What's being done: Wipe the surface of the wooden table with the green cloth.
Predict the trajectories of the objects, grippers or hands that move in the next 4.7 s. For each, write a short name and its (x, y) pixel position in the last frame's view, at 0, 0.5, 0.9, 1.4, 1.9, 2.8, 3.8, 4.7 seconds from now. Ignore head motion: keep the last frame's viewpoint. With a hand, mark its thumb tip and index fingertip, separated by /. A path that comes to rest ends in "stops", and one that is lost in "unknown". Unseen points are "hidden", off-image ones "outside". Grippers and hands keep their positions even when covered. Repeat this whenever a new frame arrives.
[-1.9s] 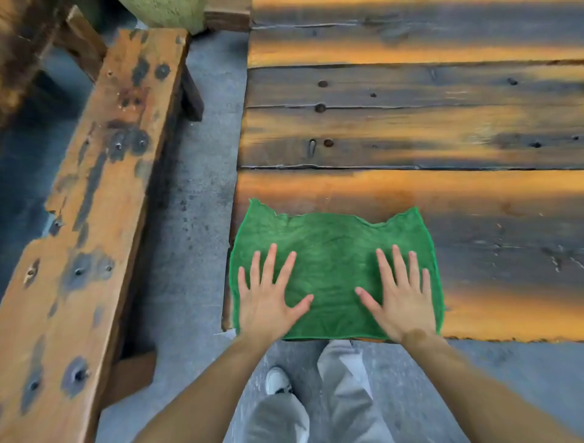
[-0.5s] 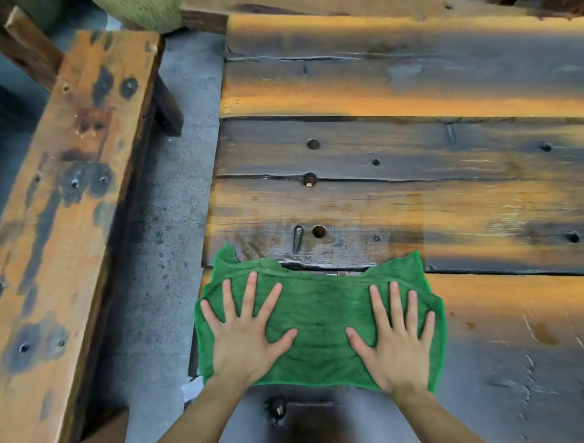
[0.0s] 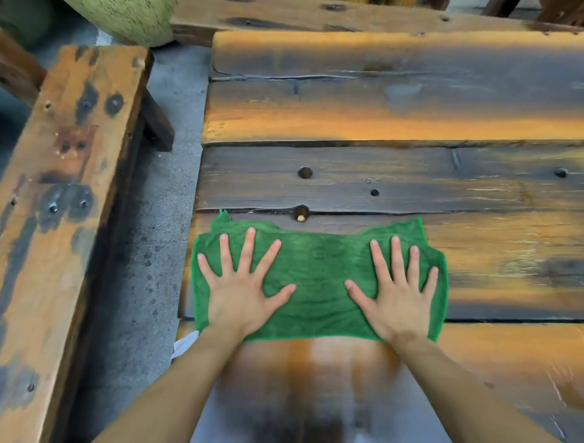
green cloth: (320, 283) (320, 186) (316, 130) (309, 75) (303, 54) (307, 169) (316, 360) outside
left hand: (293, 280)/(276, 240) (293, 181)/(278, 148) (291, 123)/(277, 98) (285, 66)/(271, 47) (282, 50)/(268, 33) (280, 184)/(264, 150) (280, 401)/(257, 347) outside
right hand: (350, 278)/(375, 241) (344, 180)/(368, 150) (338, 121)/(358, 97) (325, 64)/(342, 44) (321, 50)/(337, 31) (330, 183)/(347, 148) (349, 397)/(365, 337) outside

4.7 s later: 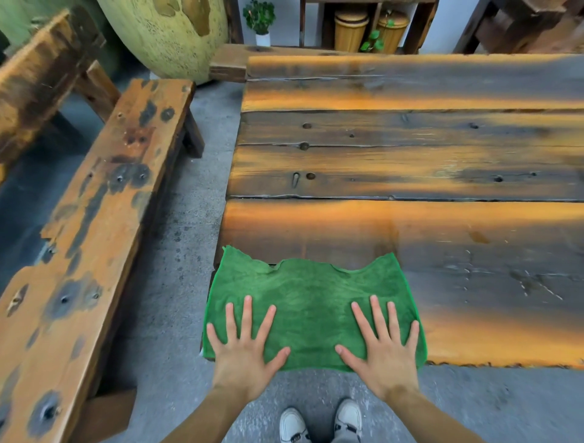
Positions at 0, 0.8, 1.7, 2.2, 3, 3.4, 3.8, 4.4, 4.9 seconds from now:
green cloth: (313, 313) (352, 298) (376, 175) (374, 136) (365, 86) (365, 72) (364, 67) (374, 88) (387, 130)
left hand: (285, 346)/(267, 311) (331, 301)/(312, 275) (359, 173)/(345, 157) (357, 132)/(346, 117) (352, 79)/(343, 68) (353, 67)/(342, 58) (353, 61)/(343, 52) (371, 89)/(368, 75) (380, 135)/(369, 117)
right hand: (339, 345)/(357, 305) (375, 294)/(399, 265) (394, 165)/(406, 146) (388, 129)/(401, 114) (377, 79)/(389, 69) (376, 66)/(386, 57) (376, 61)/(385, 54) (377, 85)/(379, 74) (397, 136)/(405, 118)

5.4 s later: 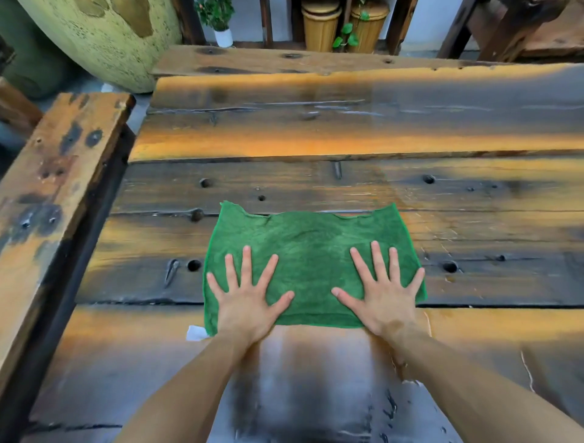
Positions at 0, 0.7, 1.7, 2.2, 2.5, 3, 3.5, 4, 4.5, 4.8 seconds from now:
green cloth: (313, 268) (305, 404) outside outside (386, 383) (386, 253) (373, 185) (365, 119) (369, 85) (371, 87)
left hand: (291, 292)/(273, 253) outside/(257, 383) outside outside/(331, 403) (362, 378)/(336, 337) (366, 252)/(342, 221) (357, 179)/(338, 154) (352, 113)/(337, 95) (357, 80)/(343, 69) (361, 83)/(347, 70)
right hand: (336, 288)/(355, 247) (336, 438)/(362, 373) outside outside/(448, 399) (415, 367)/(447, 322) (403, 240)/(424, 208) (388, 170)/(407, 147) (379, 106)/(396, 91) (383, 78)/(396, 66) (385, 80)/(397, 68)

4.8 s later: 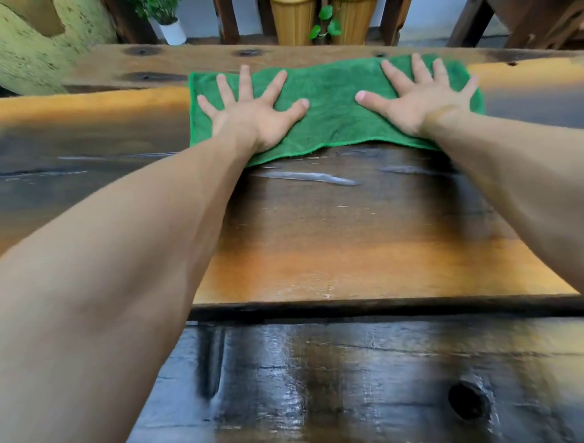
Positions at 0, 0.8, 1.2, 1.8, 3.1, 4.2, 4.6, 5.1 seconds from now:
green cloth: (332, 107) (394, 328) outside hidden hidden hidden outside outside
left hand: (306, 102)/(283, 75) (366, 370)/(319, 276) outside unknown
right hand: (356, 94)/(384, 67) (444, 371)/(471, 275) outside unknown

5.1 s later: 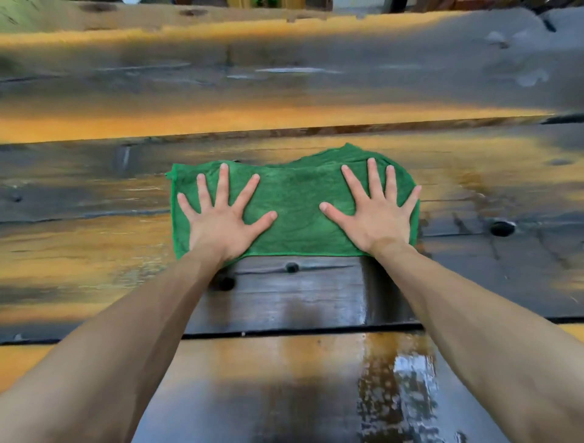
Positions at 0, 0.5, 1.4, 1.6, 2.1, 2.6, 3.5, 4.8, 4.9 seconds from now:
green cloth: (296, 208) (298, 128) (306, 37) (304, 36) (312, 105) (332, 255) outside outside outside
left hand: (274, 210)/(255, 172) (277, 126)/(261, 99) (289, 32)/(275, 17) (288, 32)/(274, 15) (296, 107)/(279, 80) (311, 290)/(284, 240) outside outside outside/(444, 416)
right hand: (324, 201)/(346, 164) (320, 119)/(343, 92) (324, 33)/(344, 15) (324, 33)/(343, 16) (336, 106)/(355, 84) (365, 287)/(388, 239) outside outside/(493, 437) outside/(491, 395)

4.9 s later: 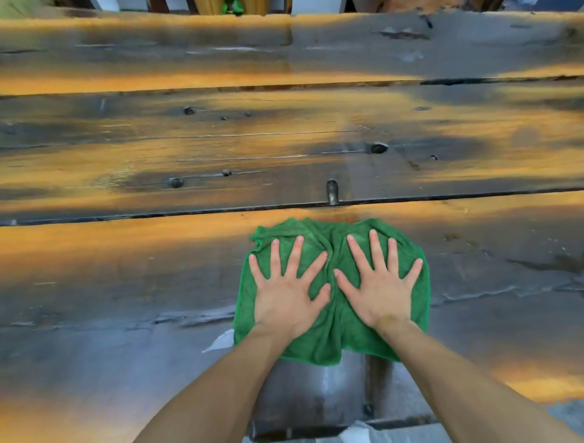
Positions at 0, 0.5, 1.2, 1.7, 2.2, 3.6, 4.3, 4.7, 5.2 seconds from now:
green cloth: (332, 290) (336, 192) (327, 117) (323, 83) (320, 50) (332, 74) (356, 162) (367, 212) (385, 312)
left hand: (328, 284)/(322, 248) (329, 183)/(323, 158) (317, 106)/(310, 88) (313, 68)/(306, 52) (311, 35)/(303, 24) (328, 74)/(317, 60) (350, 177)/(334, 154) (361, 231)/(343, 201) (365, 333)/(342, 294)
right hand: (339, 270)/(354, 235) (336, 173)/(348, 148) (329, 99)/(337, 81) (325, 63)/(335, 48) (321, 34)/(330, 21) (336, 72)/(344, 55) (361, 169)/(369, 142) (373, 227)/(380, 188) (403, 335)/(413, 279)

